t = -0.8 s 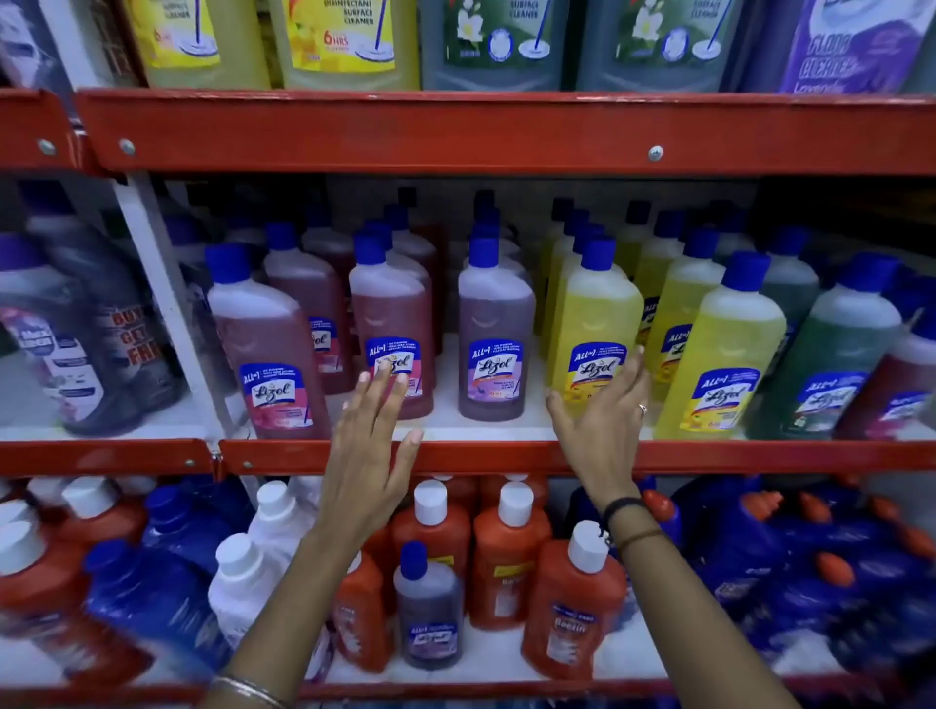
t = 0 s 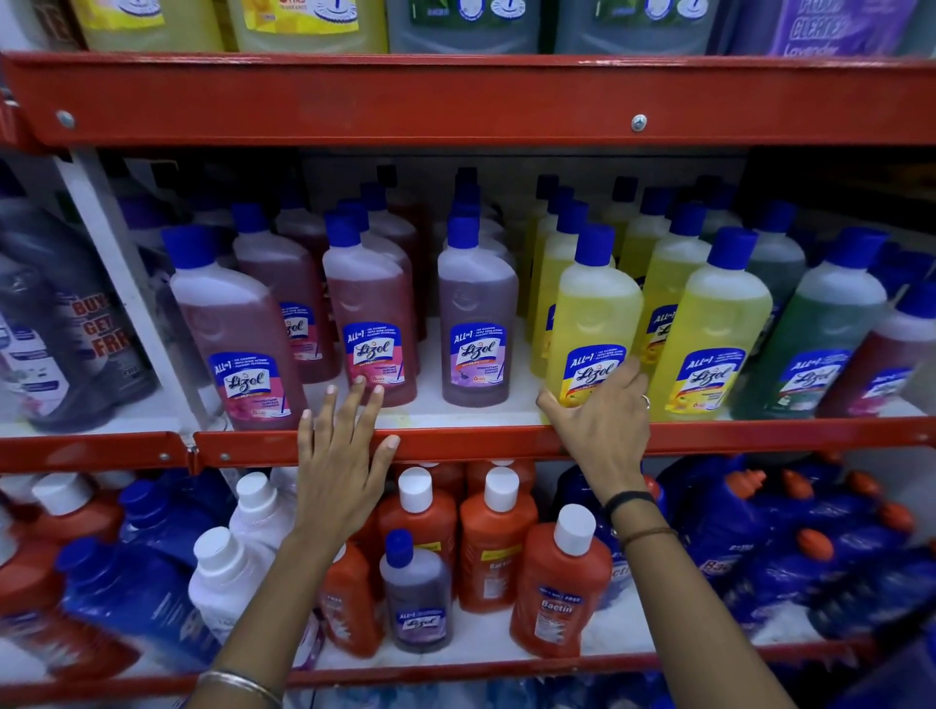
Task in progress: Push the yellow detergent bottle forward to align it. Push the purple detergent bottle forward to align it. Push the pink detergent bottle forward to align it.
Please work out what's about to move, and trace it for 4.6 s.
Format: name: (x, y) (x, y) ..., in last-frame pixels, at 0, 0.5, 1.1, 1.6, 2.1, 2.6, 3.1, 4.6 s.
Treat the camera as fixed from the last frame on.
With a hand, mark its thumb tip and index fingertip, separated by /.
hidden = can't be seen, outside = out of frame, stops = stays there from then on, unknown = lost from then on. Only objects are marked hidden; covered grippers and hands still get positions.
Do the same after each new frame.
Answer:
pink Lizol detergent bottle: (370, 316) (370, 316) (370, 316) (370, 316) (370, 316) (375, 308) (369, 330) (354, 335)
left hand: (392, 433)/(376, 392) (373, 451)/(355, 401) (370, 455)/(348, 400) (370, 456)/(349, 406) (334, 482)/(318, 423) (305, 476)/(298, 428) (313, 481)/(299, 429) (356, 405)/(388, 377)
right hand: (544, 390)/(627, 363) (505, 407)/(566, 378) (438, 354)/(518, 326) (441, 378)/(529, 344) (389, 408)/(418, 382) (330, 359)/(415, 334) (327, 388)/(409, 368) (493, 394)/(512, 354)

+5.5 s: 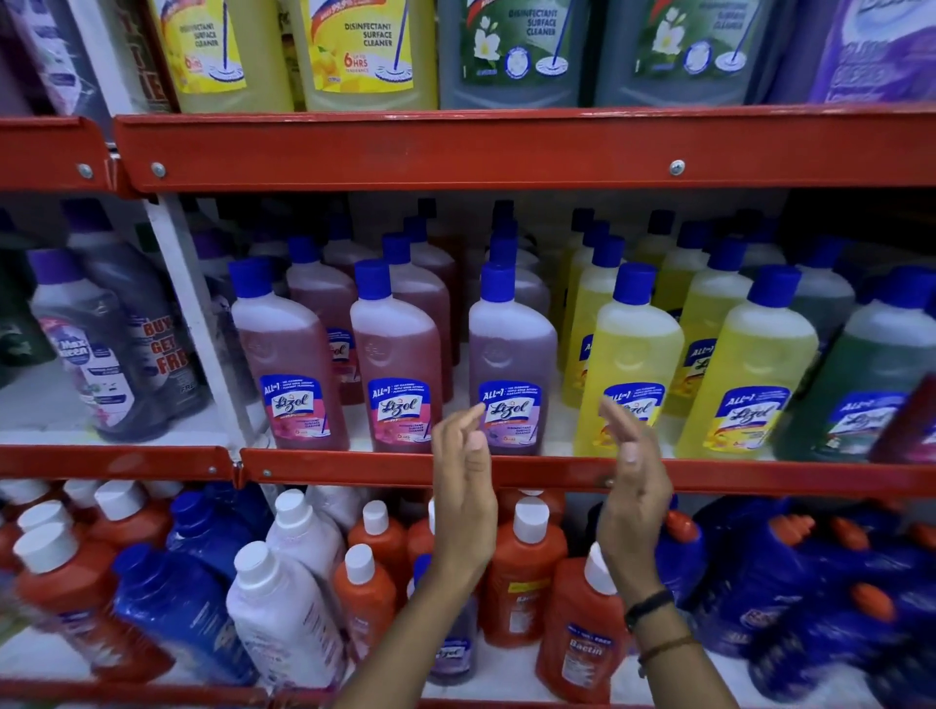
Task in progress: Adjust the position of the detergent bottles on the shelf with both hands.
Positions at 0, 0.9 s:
left hand: (480, 428)/(492, 402) (616, 417)/(591, 377)
right hand: (630, 431)/(605, 397) (710, 423)/(660, 399)

